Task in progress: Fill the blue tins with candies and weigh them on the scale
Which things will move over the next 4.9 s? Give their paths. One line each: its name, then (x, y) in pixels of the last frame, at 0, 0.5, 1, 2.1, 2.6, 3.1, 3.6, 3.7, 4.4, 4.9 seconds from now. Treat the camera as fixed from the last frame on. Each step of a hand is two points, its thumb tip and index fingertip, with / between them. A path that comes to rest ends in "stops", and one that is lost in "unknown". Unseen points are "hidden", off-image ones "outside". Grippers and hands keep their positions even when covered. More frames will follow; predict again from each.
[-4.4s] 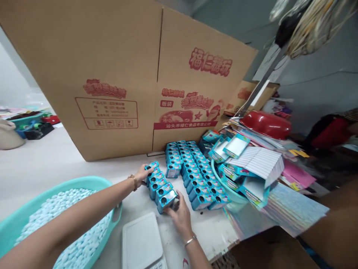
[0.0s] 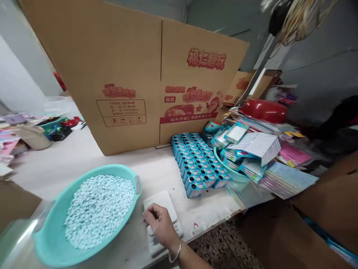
blue candy tin: hidden hidden (167, 206) (149, 238) (136, 241) (59, 208) (57, 217) (59, 218) (81, 198) (84, 193)
blue candy tin: hidden hidden (114, 237) (134, 239) outside (55, 218) (65, 214) (67, 213) (80, 207) (83, 201)
right hand: (145, 211)/(143, 219) (143, 206)/(128, 204) (167, 215)/(168, 202) (151, 241)/(146, 213) (129, 228)/(118, 232) (76, 201)/(75, 199) (85, 193)/(91, 196) (88, 191)/(95, 193) unknown

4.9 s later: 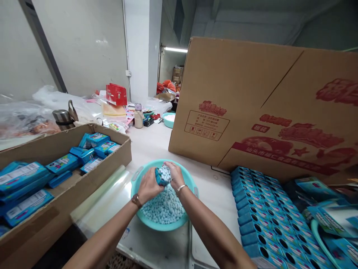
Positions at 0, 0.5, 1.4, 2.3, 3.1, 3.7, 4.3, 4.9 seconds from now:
blue candy tin: (162, 173) (163, 174) (162, 179) (162, 188) (162, 176) (163, 174) (160, 179) (164, 174)
blue candy tin: (160, 179) (161, 181) (163, 187) (156, 197) (160, 183) (162, 180) (162, 187) (166, 182)
left hand: (161, 186)/(158, 171) (164, 185)/(159, 171) (168, 189)/(163, 177) (162, 193)/(161, 185) (166, 186)/(160, 171) (166, 188)/(161, 172) (166, 188)/(163, 175) (169, 190)/(165, 174)
right hand: (165, 163)/(166, 165) (167, 162)/(168, 164) (168, 167)/(167, 169) (167, 174)/(167, 177) (167, 164)/(167, 165) (169, 163)/(165, 166) (173, 164)/(165, 169) (175, 165)/(165, 167)

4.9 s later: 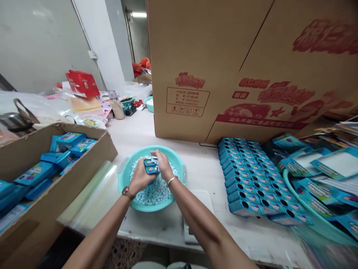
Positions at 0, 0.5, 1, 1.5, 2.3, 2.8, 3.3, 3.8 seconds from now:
blue candy tin: (151, 162) (150, 167) (144, 177) (145, 191) (202, 204) (199, 207) stops
blue candy tin: (152, 170) (150, 176) (141, 187) (136, 207) (197, 217) (164, 229) (167, 223) (168, 223)
left hand: (155, 177)/(149, 163) (156, 180)/(147, 163) (147, 195)/(141, 171) (141, 218)/(138, 182) (203, 227)/(196, 194) (169, 236)/(168, 218) (171, 231)/(165, 217) (173, 231)/(163, 215)
right hand: (156, 151)/(148, 156) (163, 152)/(155, 154) (172, 157)/(168, 157) (157, 183)/(154, 175) (225, 189)/(218, 188) (173, 181)/(169, 175) (154, 189)/(155, 184) (152, 165)/(153, 168)

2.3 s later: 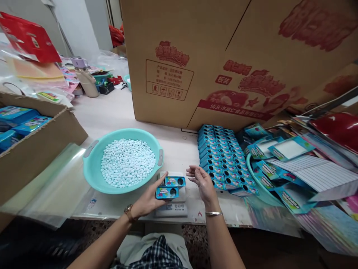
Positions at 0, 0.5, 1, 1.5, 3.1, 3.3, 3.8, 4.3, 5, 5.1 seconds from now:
blue candy tin: (175, 182) (172, 184) (172, 184) (172, 184) (185, 145) stops
blue candy tin: (167, 193) (134, 205) (139, 200) (140, 200) (141, 195) (142, 196) (144, 198) (177, 181) (172, 182) (172, 182)
handful of pale blue candies: hidden hidden hidden (133, 155) (136, 132) (135, 135) (149, 145) (149, 141) (145, 139) (145, 139)
left hand: (171, 201)/(169, 173) (139, 211)/(140, 196) (142, 206)/(138, 195) (144, 207)/(136, 193) (183, 157)/(182, 147) (160, 208)/(161, 177) (138, 207)/(142, 190) (173, 185)/(180, 175) (138, 200)/(136, 187) (137, 201)/(134, 189)
right hand: (196, 168)/(190, 167) (145, 161)/(142, 156) (128, 170)/(130, 165) (126, 146)/(128, 149) (128, 121)/(130, 128) (129, 120)/(132, 127) (145, 136)/(145, 140) (144, 131)/(144, 135) unknown

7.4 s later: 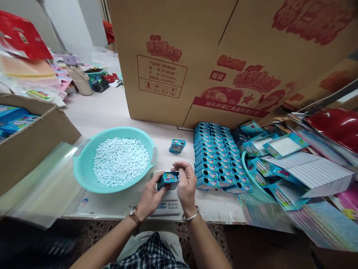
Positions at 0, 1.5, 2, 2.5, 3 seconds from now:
blue candy tin: (169, 180) (159, 179) (163, 181) stops
left hand: (168, 185)/(168, 173) (160, 184)/(159, 171) (162, 186)/(161, 175) (155, 195)/(150, 174) (117, 216)/(116, 205)
right hand: (181, 167)/(176, 165) (169, 187)/(160, 175) (178, 186)/(169, 175) (200, 172)/(199, 167) (186, 167)/(184, 167)

